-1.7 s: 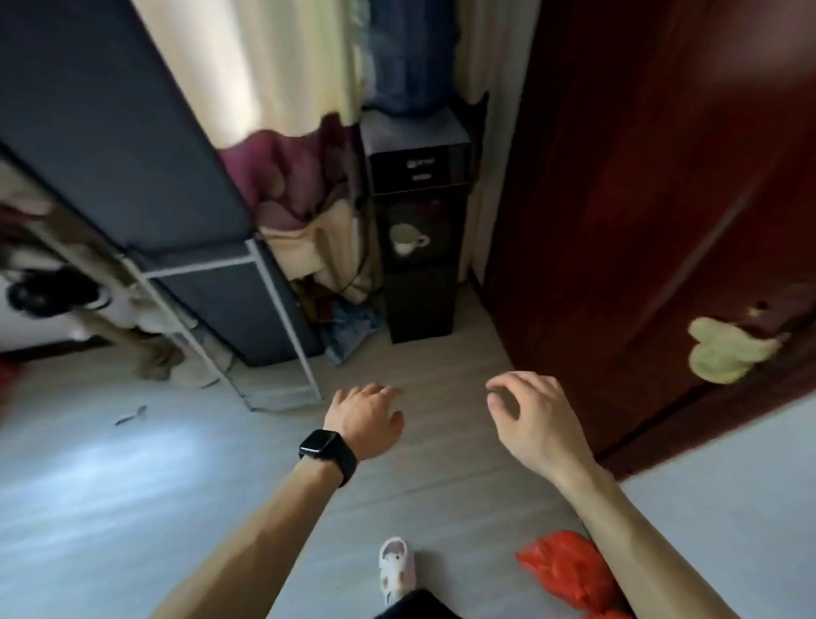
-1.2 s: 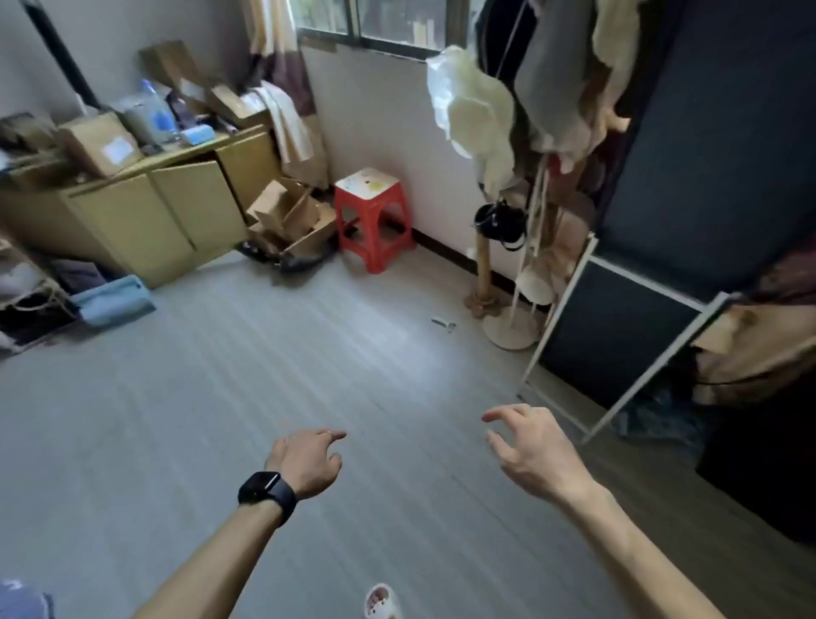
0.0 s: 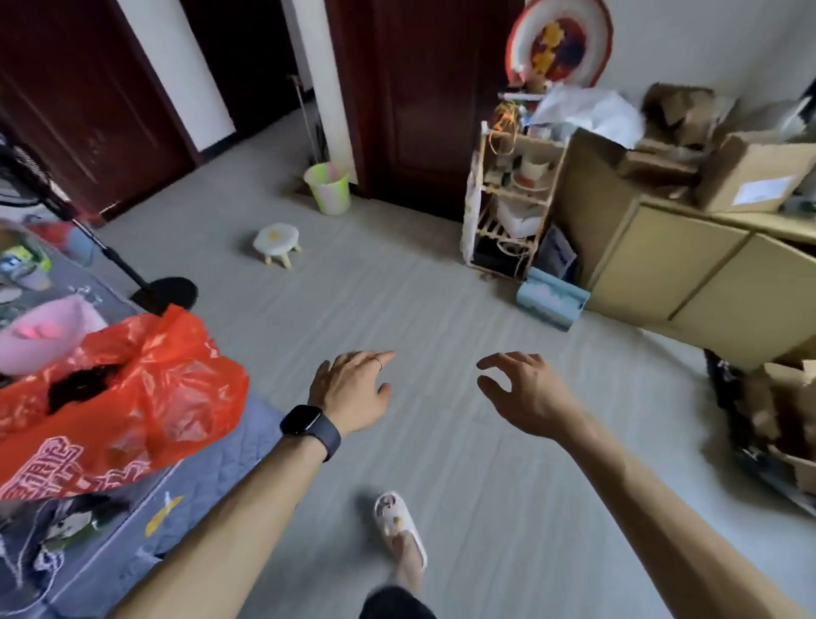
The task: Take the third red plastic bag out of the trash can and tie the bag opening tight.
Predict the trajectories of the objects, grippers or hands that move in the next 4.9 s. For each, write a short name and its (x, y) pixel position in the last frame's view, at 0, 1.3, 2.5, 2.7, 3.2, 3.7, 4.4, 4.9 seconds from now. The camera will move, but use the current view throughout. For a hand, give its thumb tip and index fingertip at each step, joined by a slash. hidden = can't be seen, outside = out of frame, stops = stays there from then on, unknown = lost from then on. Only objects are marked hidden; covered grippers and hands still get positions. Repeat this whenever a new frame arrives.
left hand: (385, 384)/(390, 351) (165, 153)/(158, 149) (55, 97)/(51, 98) (32, 100)/(29, 104) outside outside (58, 168)/(65, 172) (83, 205)/(89, 209)
right hand: (480, 379)/(479, 369) (214, 120)/(213, 123) (71, 74)/(74, 80) (46, 76)/(49, 82) (6, 82)/(10, 88) outside/(6, 99) (69, 169)/(76, 174) (84, 209)/(88, 215)

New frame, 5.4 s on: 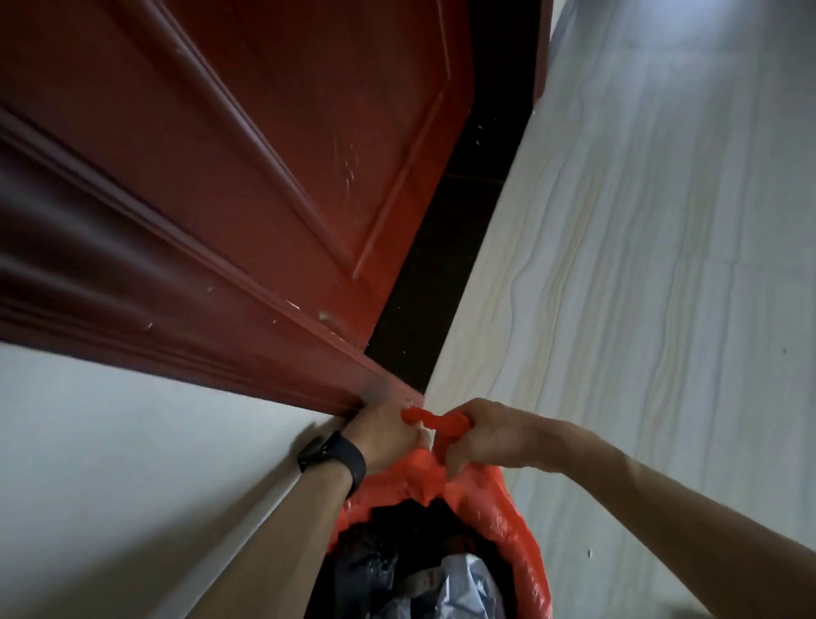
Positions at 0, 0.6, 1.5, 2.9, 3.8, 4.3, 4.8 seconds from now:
red plastic trash bag: (440, 523) outside outside outside outside hidden hidden
left hand: (420, 434)/(419, 436) (349, 563)/(367, 523) outside outside outside outside outside
right hand: (446, 475)/(447, 467) (416, 555)/(413, 574) outside outside outside outside unknown

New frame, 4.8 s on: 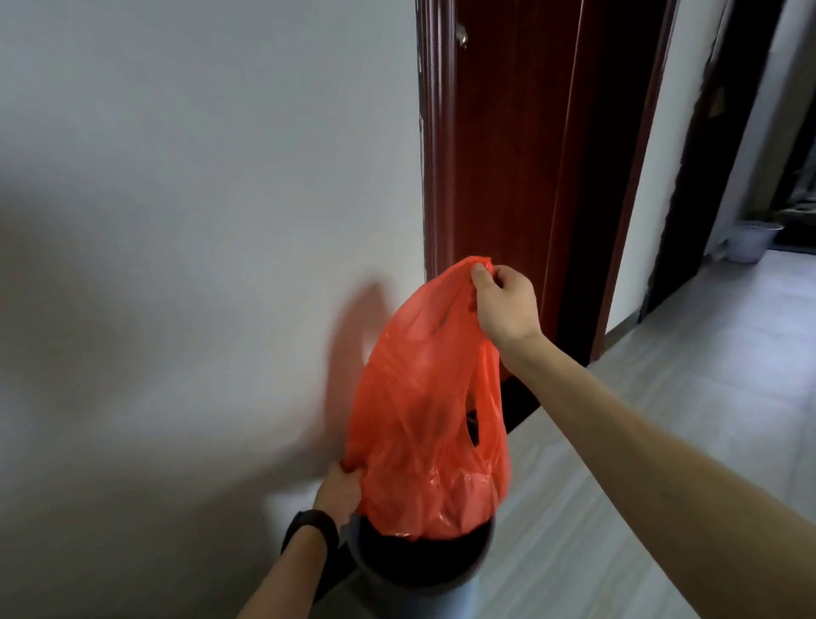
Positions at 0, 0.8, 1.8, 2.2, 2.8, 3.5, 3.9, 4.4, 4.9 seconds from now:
red plastic trash bag: (427, 428) (705, 580) (691, 601) (676, 612) (671, 615) outside (680, 614) outside outside
left hand: (373, 474)/(362, 475) (721, 509)/(691, 418) (707, 519)/(664, 461) (664, 509)/(667, 532) (660, 545)/(640, 534) (619, 533)/(633, 547) (650, 516)/(651, 538) (692, 571)/(688, 578) (638, 532)/(646, 552)
right hand: (480, 263)/(479, 292) (682, 419)/(678, 439) (747, 572)/(749, 596) (746, 554)/(744, 570) (773, 592)/(750, 594) (775, 586)/(742, 606) (767, 598)/outside (771, 606)/outside (756, 604)/(741, 602)

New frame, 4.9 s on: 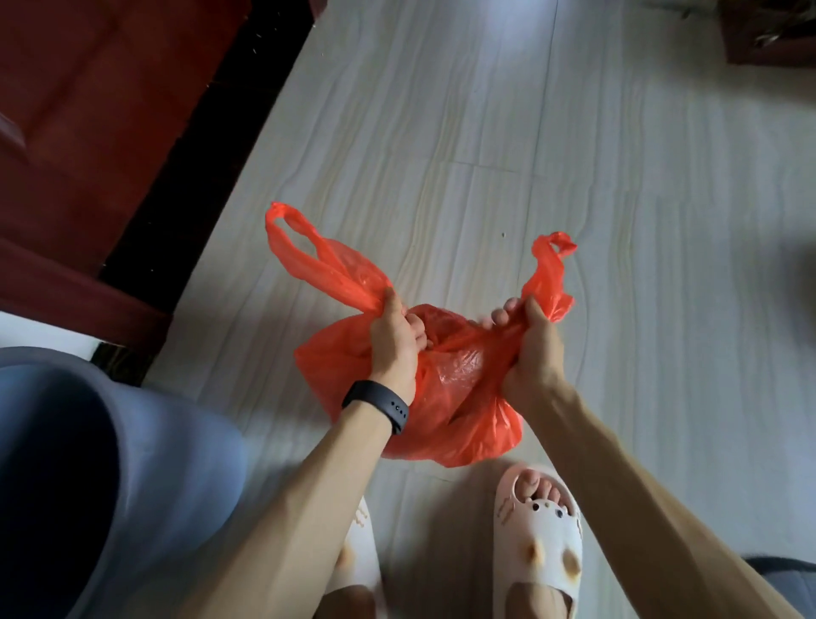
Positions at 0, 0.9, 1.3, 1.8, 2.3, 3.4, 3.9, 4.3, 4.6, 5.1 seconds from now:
red plastic trash bag: (440, 389) (442, 405) (445, 401) (450, 393) (452, 395) (448, 408) (420, 397) (426, 395) (426, 401) (424, 392)
left hand: (389, 285)/(400, 313) (448, 330)/(481, 301) (464, 349)/(462, 338) (453, 309)/(445, 348) (470, 285)/(462, 280) (415, 300)/(414, 304) (329, 333)/(337, 310) (380, 273)/(398, 292) (373, 278)/(396, 285) (389, 357)/(381, 355)
right hand: (522, 296)/(508, 310) (470, 292)/(438, 317) (504, 294)/(481, 309) (493, 329)/(504, 318) (493, 328)/(513, 321) (514, 344)/(509, 364) (616, 391)/(607, 427) (582, 331)/(564, 351) (551, 361)/(531, 355) (472, 341)/(461, 359)

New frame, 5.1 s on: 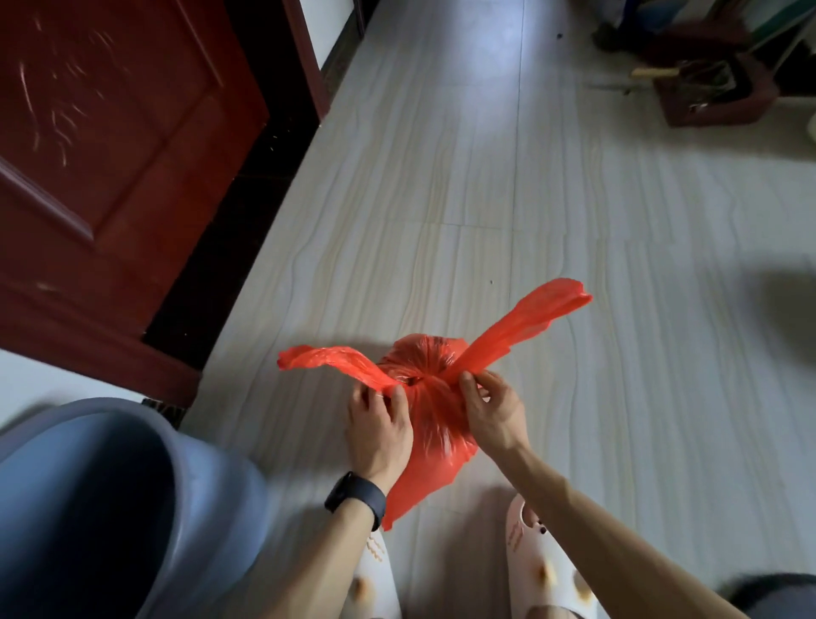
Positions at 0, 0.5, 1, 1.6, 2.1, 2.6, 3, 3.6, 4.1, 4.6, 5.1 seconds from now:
red plastic trash bag: (428, 421) (424, 426) (422, 429) (429, 430) (401, 431) (424, 429) (441, 435) (443, 423) (434, 410) (432, 409) (453, 399)
left hand: (395, 391)/(389, 393) (397, 357)/(398, 374) (418, 366)/(414, 363) (444, 377)/(438, 376) (433, 378)/(428, 387) (448, 367)/(447, 371) (465, 353)/(463, 360) (442, 350)/(436, 349) (406, 356)/(402, 363) (372, 394)/(368, 392) (447, 347)/(444, 341)
right hand: (465, 373)/(458, 390) (451, 350)/(446, 362) (444, 363)/(444, 377) (453, 351)/(457, 372) (445, 380)/(448, 387) (456, 371)/(470, 369) (461, 347)/(470, 362) (457, 344)/(460, 355) (465, 354)/(470, 368) (491, 385)/(525, 411) (501, 312)/(500, 331)

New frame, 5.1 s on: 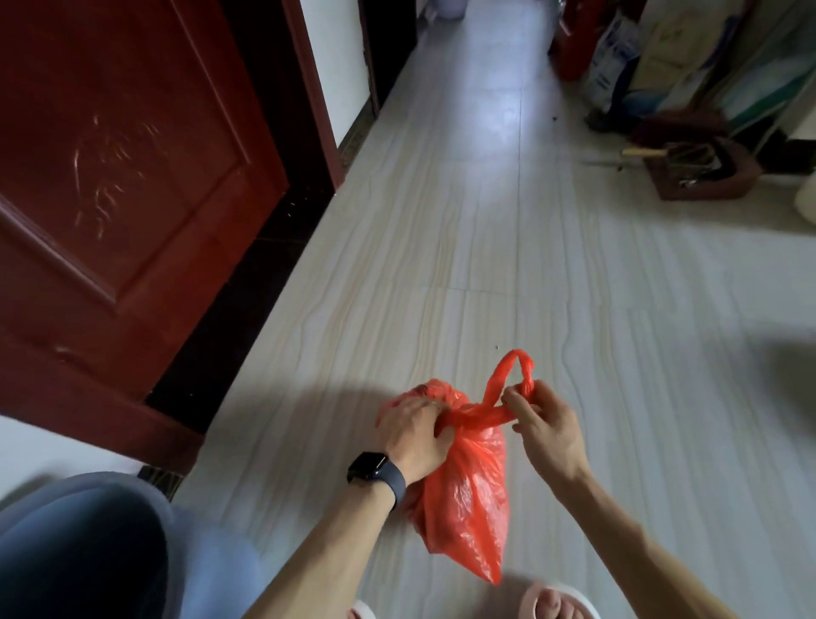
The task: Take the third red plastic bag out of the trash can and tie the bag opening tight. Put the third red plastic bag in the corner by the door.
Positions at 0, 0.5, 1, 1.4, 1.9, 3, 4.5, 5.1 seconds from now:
red plastic trash bag: (459, 479) (453, 480) (447, 471) (486, 429) (490, 395) hidden hidden hidden
left hand: (452, 421)/(449, 413) (452, 446)/(445, 420) (438, 435)/(431, 417) (484, 449)/(474, 392) (483, 371)/(472, 378) unknown
right hand: (506, 390)/(505, 409) (488, 365)/(483, 385) (478, 372)/(473, 391) (462, 307)/(473, 333) (504, 326)/(503, 355) unknown

